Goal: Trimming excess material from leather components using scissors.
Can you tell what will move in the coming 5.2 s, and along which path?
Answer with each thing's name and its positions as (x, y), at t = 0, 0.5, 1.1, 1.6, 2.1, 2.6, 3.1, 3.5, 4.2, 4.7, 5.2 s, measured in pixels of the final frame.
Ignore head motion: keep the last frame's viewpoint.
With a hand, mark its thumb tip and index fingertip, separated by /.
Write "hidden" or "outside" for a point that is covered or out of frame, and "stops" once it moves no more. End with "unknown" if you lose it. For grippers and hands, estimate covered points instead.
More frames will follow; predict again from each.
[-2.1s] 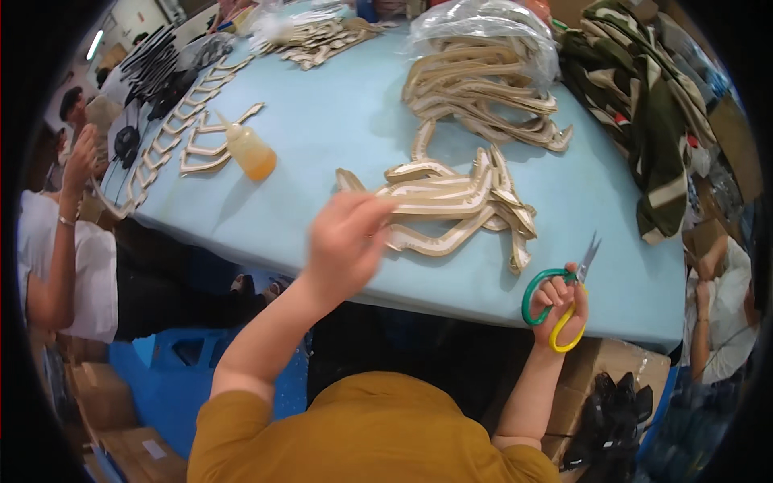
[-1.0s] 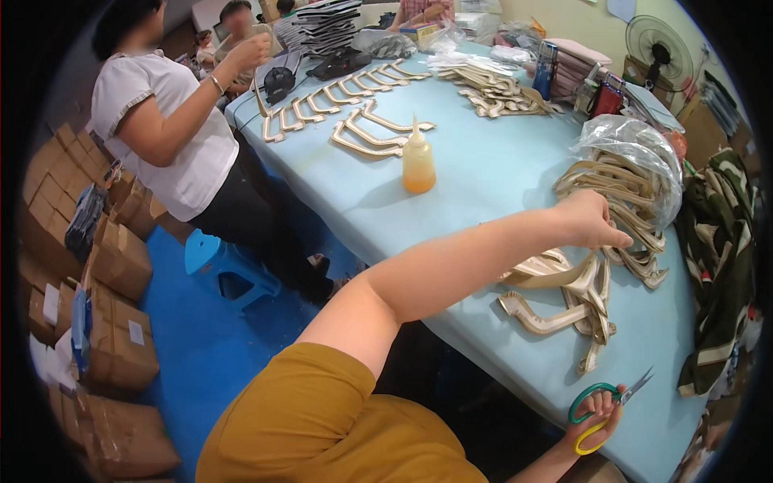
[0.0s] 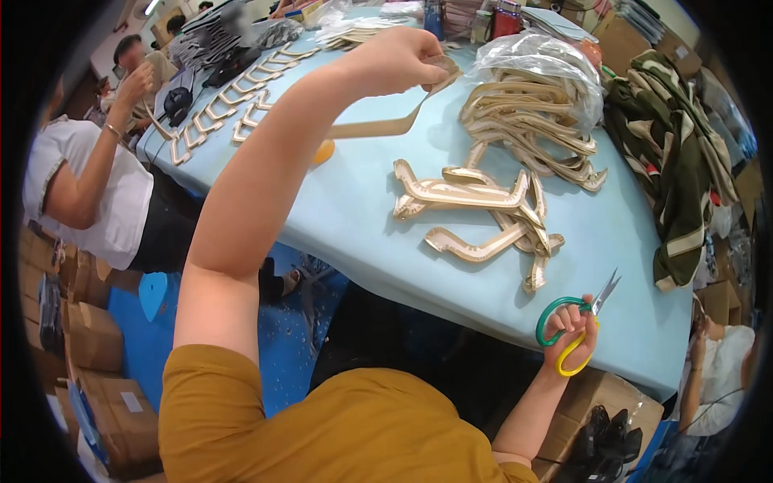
scissors with green and yellow handles: (585, 318) (511, 313) (367, 293) (362, 282) (389, 305) (412, 293) (423, 327) (414, 328) (427, 340) (434, 337) (441, 344)
beige curved leather strip: (393, 126) (377, 304) (328, 299) (324, 290) (348, 314) (365, 302) (359, 296) (354, 298) (346, 318) (351, 335) (357, 345)
left hand: (439, 81)/(430, 74) (350, 295)/(364, 273) (319, 293)/(324, 288) (317, 290)/(323, 286) (347, 307)/(352, 306) (360, 302)/(365, 296) (357, 299)/(358, 291) (355, 297)/(358, 289) (346, 315)/(351, 311) (355, 338)/(355, 333) (363, 348)/(364, 343)
right hand: (593, 317)/(589, 295) (471, 335)/(477, 286) (342, 308)/(341, 280) (335, 297)/(339, 266) (364, 314)/(366, 283) (380, 308)/(384, 279) (418, 336)/(425, 311) (419, 333)/(421, 317) (418, 348)/(425, 327) (447, 342)/(440, 326) (455, 341)/(448, 327)

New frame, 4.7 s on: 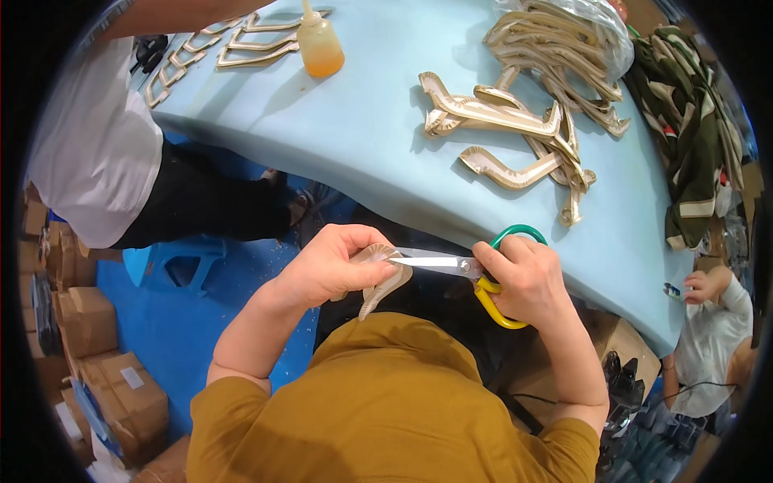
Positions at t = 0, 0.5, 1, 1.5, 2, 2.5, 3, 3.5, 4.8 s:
scissors with green and yellow handles: (476, 268) (484, 277) (486, 278) (481, 275) (485, 272) (484, 243) (485, 240) (479, 237) (486, 247)
beige curved leather strip: (386, 268) (393, 281) (398, 283) (396, 276) (435, 282) (432, 253) (435, 252) (430, 258) (436, 264)
left hand: (392, 272)/(390, 266) (402, 284)/(400, 278) (403, 286)/(407, 278) (397, 277)/(395, 272) (433, 261)/(432, 260) (420, 233)/(429, 234) (427, 234)/(429, 233) (423, 254)/(428, 250) (435, 266)/(438, 260)
right hand: (487, 275)/(486, 255) (497, 273)/(495, 257) (501, 275)/(499, 262) (494, 269)/(498, 262) (444, 278)/(458, 240) (447, 255)/(457, 223) (449, 250)/(458, 224) (448, 254)/(452, 225) (450, 264)/(451, 240)

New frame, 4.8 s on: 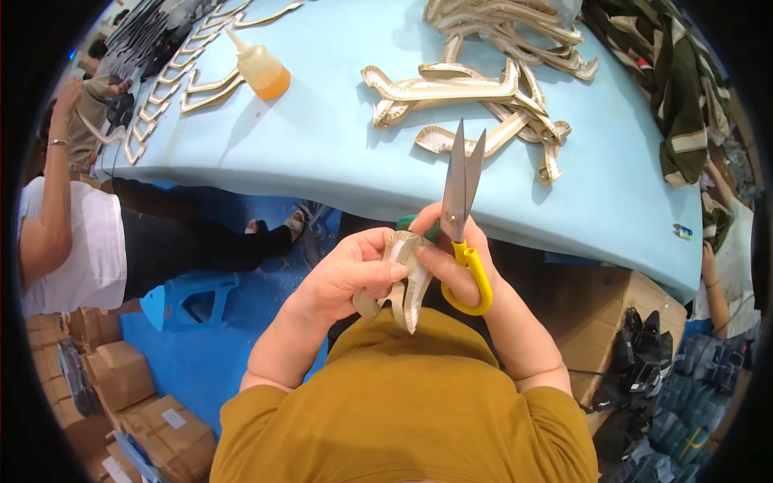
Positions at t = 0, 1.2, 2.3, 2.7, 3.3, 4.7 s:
scissors with green and yellow handles: (454, 232) (418, 234) (442, 250) (479, 273) (595, 268) (684, 335)
beige curved leather strip: (405, 260) (409, 286) (410, 291) (384, 245) (475, 258) (637, 292)
left hand: (403, 263)/(407, 255) (403, 270)/(402, 258) (387, 263)/(400, 243) (366, 249)/(379, 222) (403, 348)/(426, 284) unknown
right hand: (420, 257)/(415, 232) (401, 256)/(404, 238) (428, 282)/(417, 244) (442, 306)/(443, 224) (562, 320)/(548, 230) (667, 338)/(679, 310)

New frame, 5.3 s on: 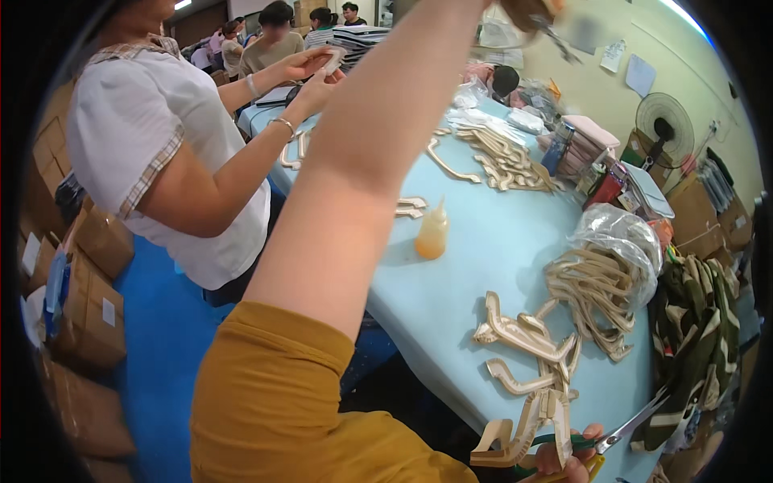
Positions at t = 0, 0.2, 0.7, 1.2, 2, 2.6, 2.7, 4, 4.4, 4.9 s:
scissors with green and yellow handles: (598, 449) (588, 414) (581, 368) (584, 357) (561, 338) (584, 365) (579, 362) (419, 400) (435, 388) (449, 390)
beige curved leather strip: (534, 418) (523, 391) (516, 350) (515, 347) (505, 331) (528, 332) (517, 338) (374, 388) (368, 369) (357, 391)
brown leather bag: (531, 14) (377, 4) (336, 25) (329, 38) hidden hidden hidden hidden hidden hidden
left hand: outside outside outside (313, 16)/(322, 14) (278, 70)/(257, 72) (421, 439)/(440, 419) (421, 448)/(437, 431) (371, 378)/(384, 381) (394, 387)/(405, 378) (405, 393)/(413, 386)
right hand: (567, 460)/(588, 426) (562, 431)/(577, 393) (562, 388)/(567, 351) (559, 385)/(565, 346) (550, 357)/(549, 323) (581, 357)/(577, 332) (578, 357)/(574, 332) (389, 401)/(404, 374) (400, 394)/(417, 368) (422, 396)/(429, 375)

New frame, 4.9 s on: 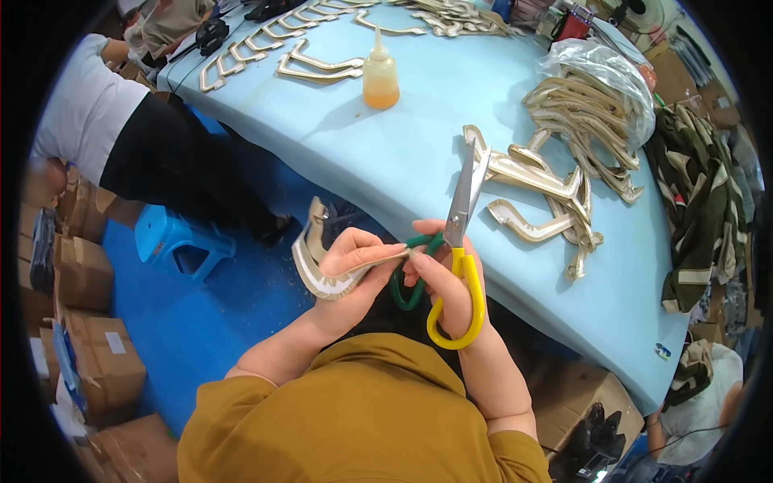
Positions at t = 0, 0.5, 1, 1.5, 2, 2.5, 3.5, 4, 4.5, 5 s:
scissors with green and yellow handles: (453, 244) (458, 240) (477, 276) (475, 282) (475, 282) (483, 287) (485, 286) (499, 278) (480, 289) (485, 286)
beige curved leather strip: (332, 278) (370, 259) (374, 250) (373, 253) (383, 260) (387, 264) (404, 265) (440, 303) (438, 319) (436, 315)
left hand: (396, 265)/(403, 251) (402, 265)/(409, 253) (385, 256)/(392, 238) (388, 266)/(398, 246) (399, 272)/(410, 254) (403, 273)/(411, 258) (438, 268)/(445, 255) (402, 299)/(404, 297) (430, 312)/(438, 301) (429, 310)/(431, 299)
right hand: (418, 259)/(420, 230) (429, 263)/(430, 231) (477, 284)/(485, 264) (485, 292)/(485, 270) (488, 288)/(488, 271) (495, 288)/(494, 273) (448, 281)/(471, 252) (465, 298)/(472, 253) (452, 315)/(453, 266) (452, 311)/(455, 271)

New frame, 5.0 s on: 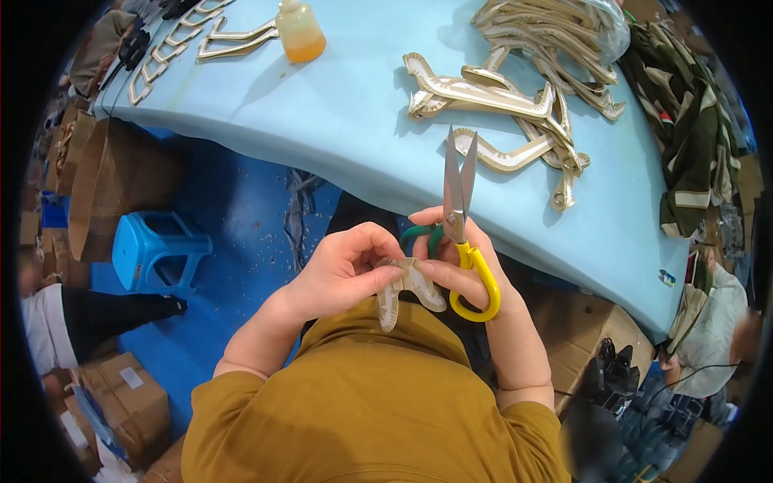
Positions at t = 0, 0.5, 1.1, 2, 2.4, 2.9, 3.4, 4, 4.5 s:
scissors with green and yellow handles: (457, 234) (472, 232) (470, 257) (466, 275) (463, 273) (526, 261) (612, 239) (626, 258) (627, 252)
beige curved leather strip: (406, 278) (415, 269) (394, 242) (393, 251) (401, 251) (442, 228) (489, 216) outside (567, 32)
left hand: (397, 274)/(396, 260) (408, 272)/(408, 259) (395, 243)/(395, 233) (397, 253)/(394, 246) (402, 243)/(403, 243) (427, 283)/(419, 192) (489, 273)/(508, 244) outside outside
right hand: (423, 270)/(417, 222) (433, 264)/(429, 219) (467, 266)/(475, 243) (473, 276)/(472, 264) (430, 285)/(443, 245) (483, 264)/(503, 224) (597, 228)/(603, 202) (625, 251)/(630, 236) (631, 247)/(633, 230)

